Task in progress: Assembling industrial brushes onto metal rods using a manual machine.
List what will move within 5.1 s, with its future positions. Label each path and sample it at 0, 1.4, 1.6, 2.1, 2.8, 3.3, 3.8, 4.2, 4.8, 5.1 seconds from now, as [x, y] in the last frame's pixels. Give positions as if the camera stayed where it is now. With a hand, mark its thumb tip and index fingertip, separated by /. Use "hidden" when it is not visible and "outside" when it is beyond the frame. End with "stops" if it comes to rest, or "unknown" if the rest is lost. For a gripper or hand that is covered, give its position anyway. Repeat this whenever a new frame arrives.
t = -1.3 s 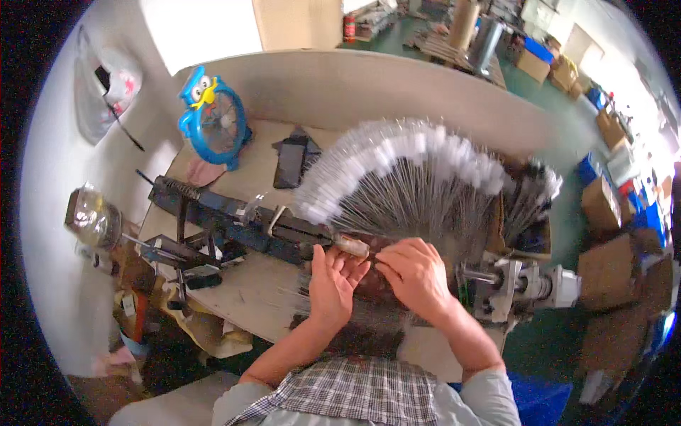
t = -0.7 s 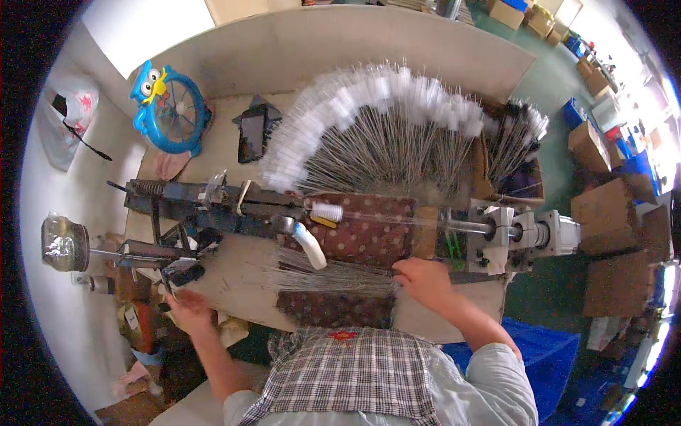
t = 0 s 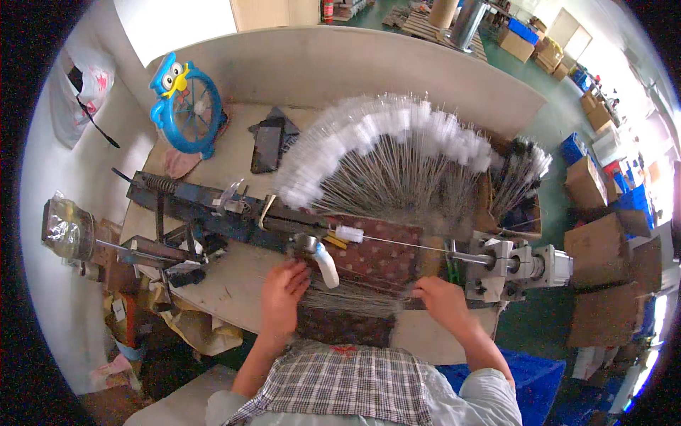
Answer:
white lever handle: [326, 266] [326, 266] [326, 266] [326, 266] [313, 259] [309, 264] [309, 264] [309, 264] hidden hidden
yellow bristle holder tool: [335, 241] [335, 241] [335, 241] [333, 240] [331, 239] [340, 252] [349, 265] [376, 239] [340, 217] [335, 230]
wire brush rod: [383, 240] [370, 231] hidden hidden hidden hidden hidden hidden hidden hidden
wire brush rod: [367, 292] [398, 232] [364, 250] [375, 242] [374, 238] [374, 238] [374, 238] [374, 238] hidden hidden
white bristle tuft: hidden hidden hidden hidden hidden [207, 259] [218, 259] [362, 234] [326, 229] [330, 230]
left hand: [290, 270]/[295, 264] [378, 222]/[378, 210] [344, 279]/[342, 268] [267, 253]/[288, 255] [329, 259]/[323, 259] [220, 260]/[229, 262] [216, 264]/[221, 263] [356, 243]/[363, 243] [325, 236]/[333, 240] [324, 236]/[336, 243]
right hand: [417, 294]/[417, 288] [441, 252]/[439, 250] [390, 257]/[391, 250] [317, 231]/[320, 229] [340, 260]/[339, 250] [349, 260]/[348, 248] [361, 269]/[354, 256] [390, 246]/[391, 233] [355, 224]/[357, 215] [343, 233]/[343, 228]

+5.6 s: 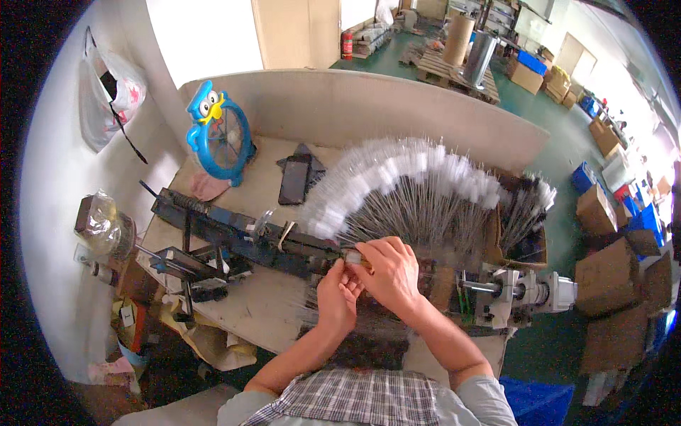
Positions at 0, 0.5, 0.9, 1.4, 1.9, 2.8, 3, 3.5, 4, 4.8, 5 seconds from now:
white lever handle: [338, 286] [338, 286] [338, 286] [338, 286] [338, 286] [338, 286] [338, 286] [338, 286] [338, 286] [345, 289] [325, 267]
white bristle tuft: [353, 257] [366, 259] [358, 258] [354, 259] [356, 258] [355, 257] [356, 257] [372, 261] [382, 264] stops
left hand: [337, 262]/[352, 262] [353, 260]/[355, 264] [348, 263]/[352, 266] [357, 264]/[357, 260] [354, 263]/[355, 259] [356, 263]/[357, 257] [353, 263]/[356, 258] [327, 262]/[354, 259] [204, 299]/[215, 303] [339, 293]/[338, 290] [306, 252]/[327, 256]
right hand: [358, 265]/[361, 247] [377, 272]/[375, 257] [367, 272]/[363, 253] stops

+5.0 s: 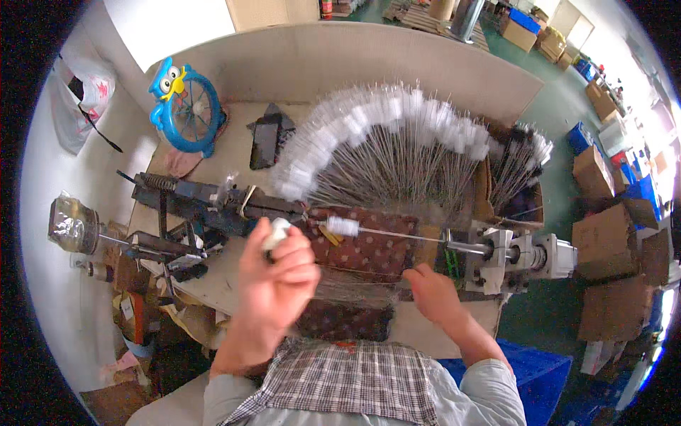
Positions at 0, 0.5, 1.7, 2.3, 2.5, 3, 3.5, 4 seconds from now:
white lever handle: [277, 234] [258, 244] [258, 244] [312, 257] [298, 248] stops
yellow bristle holder tool: [330, 234] [330, 234] [330, 234] [330, 234] [330, 236] [329, 242] [338, 244] [345, 237]
wire brush rod: [367, 282] [473, 165] [376, 233] [367, 225] stops
left hand: [261, 219]/[279, 222] [386, 297]/[390, 294] [257, 246]/[275, 254] [312, 239]/[314, 240] [318, 251]/[310, 246] [204, 256]/[214, 259] [193, 293]/[191, 294] [217, 254]/[230, 256]
right hand: [416, 290]/[408, 278] [507, 232]/[502, 220] [308, 223]/[311, 220] [349, 241]/[338, 229] [334, 241]/[327, 229] [332, 248]/[329, 232] [342, 250]/[341, 236] [347, 243]/[348, 229]

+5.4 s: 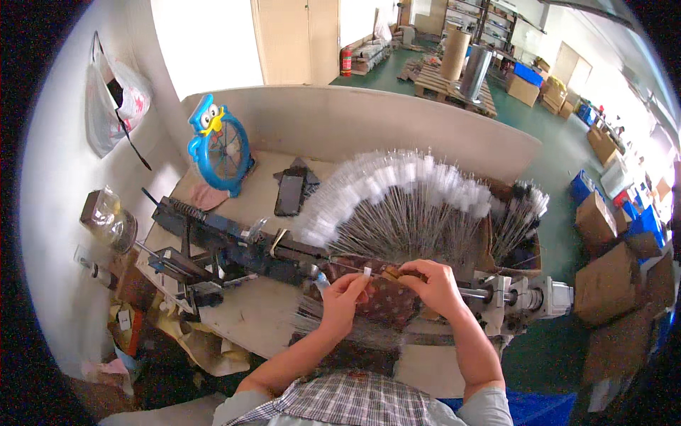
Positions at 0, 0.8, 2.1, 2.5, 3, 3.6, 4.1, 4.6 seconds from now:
yellow bristle holder tool: [392, 274] [351, 258] [351, 267] [346, 266] [347, 265] [350, 266] stops
white bristle tuft: [367, 272] [344, 264] stops
left hand: [363, 277]/[369, 278] [348, 270]/[354, 274] [348, 270]/[350, 269] [337, 269]/[346, 268] [328, 269]/[341, 267] [342, 269]/[346, 268] stops
right hand: [405, 277]/[406, 267] [359, 264]/[363, 258] [363, 278]/[359, 265] [350, 278]/[346, 264] [348, 276]/[346, 255] [359, 277]/[357, 264] stops

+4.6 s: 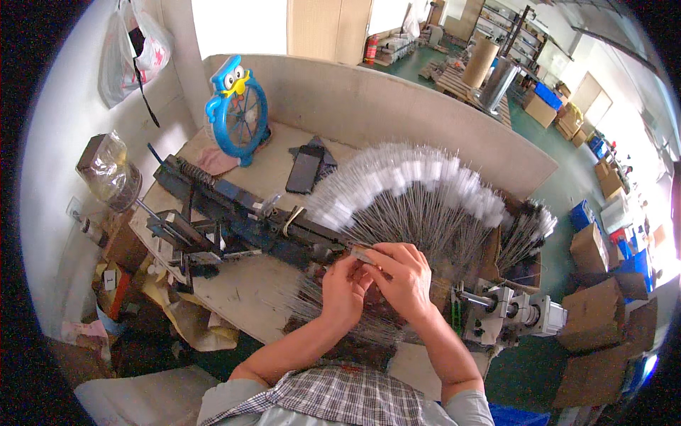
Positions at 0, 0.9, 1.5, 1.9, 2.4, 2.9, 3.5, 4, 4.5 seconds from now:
yellow bristle holder tool: [363, 256] [363, 255] [362, 258] [366, 273] [360, 274] [360, 274] [360, 274] [360, 274] hidden
wire brush rod: hidden hidden hidden hidden hidden [375, 326] [469, 298] [446, 281] [397, 274]
white bristle tuft: [361, 253] [361, 254] [361, 260] [386, 259] [386, 259] [386, 259] [386, 259] [377, 267] hidden
black bristle dispenser lever: [187, 271] [187, 271] [187, 271] [187, 271] [168, 260] [180, 271] stops
left hand: [349, 256]/[357, 256] [353, 258]/[358, 254] [322, 251]/[356, 251] [334, 274]/[348, 268] [159, 267]/[171, 270] [245, 284]/[254, 283] [286, 272]/[315, 286] [427, 283]/[431, 274] [377, 278]/[385, 266]
right hand: [370, 268]/[370, 253] [373, 269]/[375, 255] [388, 277]/[388, 270] [392, 292]/[394, 279] [413, 335]/[413, 329] [420, 338]/[417, 331] [482, 319]/[479, 313] [468, 278]/[468, 268] [405, 279]/[409, 275]

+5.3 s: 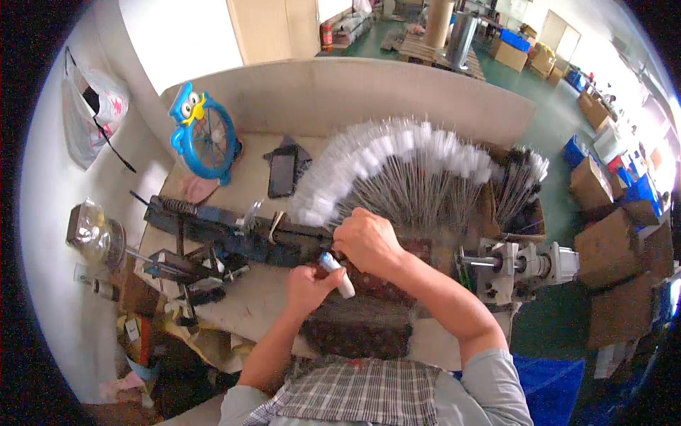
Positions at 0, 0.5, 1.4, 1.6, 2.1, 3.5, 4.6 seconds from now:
yellow bristle holder tool: hidden hidden [365, 275] [376, 243] [391, 261] [348, 243] [351, 245]
white bristle tuft: hidden hidden [236, 275] [332, 278] [372, 244] [343, 242] [348, 242]
left hand: [340, 269]/[332, 276] [341, 280]/[331, 273] [235, 277]/[240, 279] [329, 281]/[332, 284] [368, 252]/[372, 252] [342, 248]/[346, 246] [346, 249]/[348, 245]
right hand: [340, 247]/[345, 245] [355, 275]/[350, 262] [374, 275]/[366, 264] [388, 247]/[386, 234] [405, 263]/[403, 250] [359, 251]/[355, 236] [368, 255]/[365, 241]

